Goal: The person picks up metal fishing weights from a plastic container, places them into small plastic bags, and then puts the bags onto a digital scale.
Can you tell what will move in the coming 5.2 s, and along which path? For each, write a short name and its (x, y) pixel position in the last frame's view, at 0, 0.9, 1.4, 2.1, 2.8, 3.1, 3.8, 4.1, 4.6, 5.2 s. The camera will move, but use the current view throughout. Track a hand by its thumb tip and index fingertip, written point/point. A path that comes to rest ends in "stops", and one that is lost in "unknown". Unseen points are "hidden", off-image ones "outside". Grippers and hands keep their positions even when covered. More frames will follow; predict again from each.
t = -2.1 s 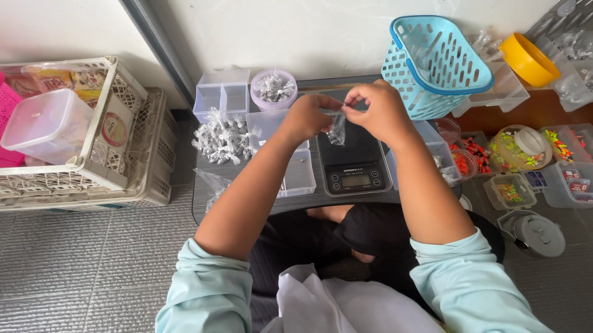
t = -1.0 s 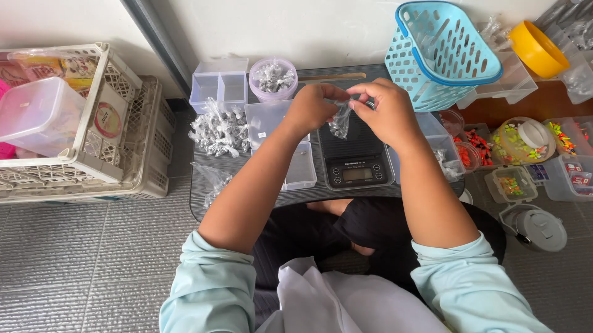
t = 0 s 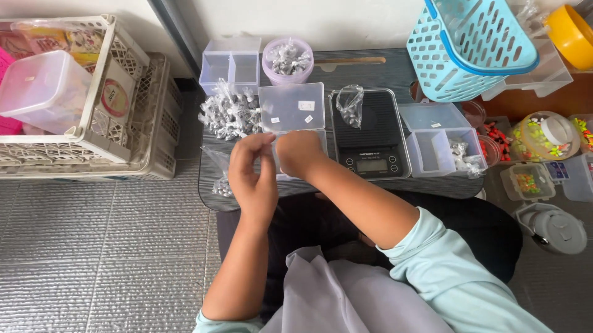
small clear plastic bag of weights: (350, 105) (353, 112) (360, 107) (377, 103) (377, 103) (377, 103) (377, 103) (377, 103) (376, 101) (400, 59)
left hand: (265, 151)/(272, 140) (257, 174)/(255, 159) (256, 176)/(253, 161) (253, 189)/(239, 183) (257, 189)/(245, 183) (259, 189)/(249, 182) (258, 190)/(248, 181) (261, 188)/(250, 181) (266, 188)/(253, 180) (269, 183)/(259, 177)
right hand: (285, 164)/(288, 164) (366, 100)/(370, 103) (377, 97)/(380, 96) (286, 158)/(285, 159) (287, 166)/(280, 166) (286, 160)/(280, 159) (393, 74)/(393, 66) (399, 72)/(400, 65) (380, 89)/(386, 71) (410, 36)/(404, 37)

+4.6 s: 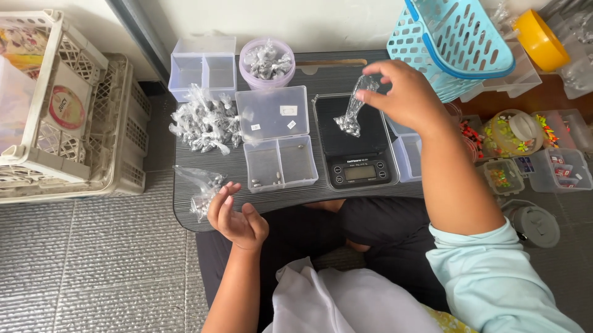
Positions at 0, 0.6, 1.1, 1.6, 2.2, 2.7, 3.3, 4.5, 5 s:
small clear plastic bag of weights: (356, 107) (377, 62) (373, 71) stops
small clear plastic bag of weights: hidden hidden hidden hidden (484, 26) (368, 191) (362, 282) (276, 255) (251, 220)
left hand: (244, 207)/(229, 201) (247, 203)/(236, 198) (247, 199)/(236, 196) (248, 198)/(238, 195) (247, 193)/(238, 187) (358, 201)/(349, 196) (333, 245)/(333, 248) (259, 257)/(261, 260) (237, 230)/(248, 212)
right hand: (361, 96)/(366, 77) (388, 40)/(382, 40) outside/(425, 7) (441, 64)/(433, 61) (500, 21)/(499, 22) (393, 183)/(402, 147) (356, 241)/(357, 244) (255, 184)/(252, 179) (253, 169)/(253, 164)

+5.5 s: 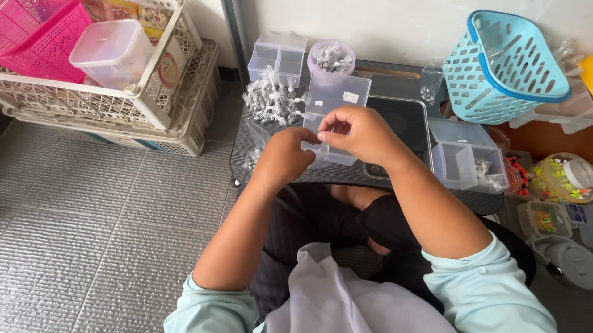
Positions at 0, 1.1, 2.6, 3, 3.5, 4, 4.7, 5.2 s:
small clear plastic bag of weights: (315, 155) (308, 163) stops
left hand: (309, 153)/(314, 141) (293, 156)/(303, 148) (293, 160)/(304, 143) stops
right hand: (323, 141)/(320, 134) (321, 139)/(318, 139) (319, 153)/(313, 148) (319, 142)/(314, 137) (319, 139)/(317, 135) (313, 151)/(307, 148) (318, 132)/(316, 129) (322, 151)/(319, 146)

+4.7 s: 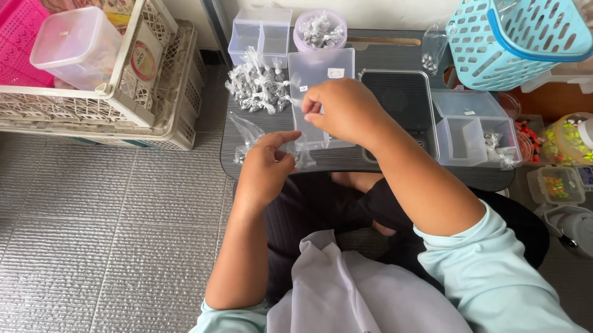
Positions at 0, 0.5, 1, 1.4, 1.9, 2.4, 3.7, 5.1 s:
small clear plastic bag of weights: (300, 155) (300, 155) (300, 155) (300, 155) (300, 156) (300, 155) (254, 155) (247, 169)
left hand: (288, 157)/(298, 134) (287, 158)/(298, 136) (289, 157)/(297, 136) (288, 157)/(297, 135) (287, 158)/(297, 135) (286, 158)/(296, 132) (267, 173)/(232, 155) (264, 163)/(244, 156)
right hand: (310, 120)/(307, 117) (318, 137)/(315, 132) (307, 123)/(304, 120) (322, 136)/(319, 127) (324, 137)/(321, 131) (304, 146)/(295, 121) (423, 135)/(419, 110) (369, 243)/(362, 228)

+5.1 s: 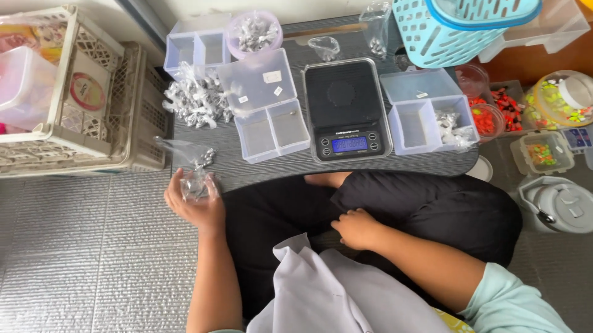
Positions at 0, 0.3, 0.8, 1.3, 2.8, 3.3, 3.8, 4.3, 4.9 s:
small clear plastic bag of weights: (195, 185) (212, 194) (215, 203) (318, 143) (350, 82) stops
left hand: (210, 177)/(187, 173) (222, 182)/(211, 176) (222, 194)/(224, 187) (321, 116)/(309, 124) (332, 201)/(333, 198) stops
right hand: (340, 240)/(334, 225) (340, 243)/(335, 228) (343, 246)/(335, 229) (342, 239)/(339, 228) (341, 236)/(337, 226) (287, 158)/(284, 154) (282, 123)/(285, 120) (275, 132)/(277, 120) (274, 125)/(277, 124)

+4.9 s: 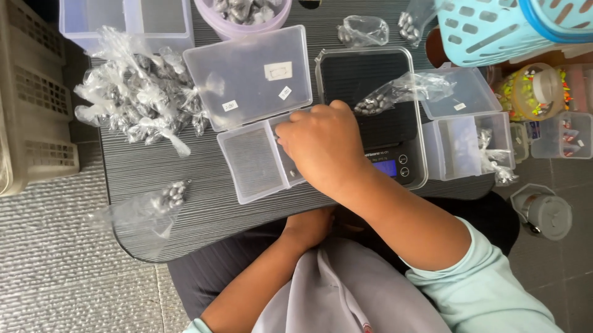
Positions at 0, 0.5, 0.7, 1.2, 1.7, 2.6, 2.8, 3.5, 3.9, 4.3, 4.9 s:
small clear plastic bag of weights: (401, 93) (401, 93) (401, 93) (401, 94) (377, 91) (407, 90) (406, 91) (398, 79) stops
right hand: (285, 142)/(290, 140) (281, 137)/(286, 140) (283, 140)/(288, 139) (448, 96)/(452, 83) (424, 101)/(418, 79) (447, 81)/(448, 77) (445, 85)/(445, 78) (512, 188)/(502, 170) (314, 156)/(321, 161) (297, 165)/(295, 160) (434, 34)/(438, 29)

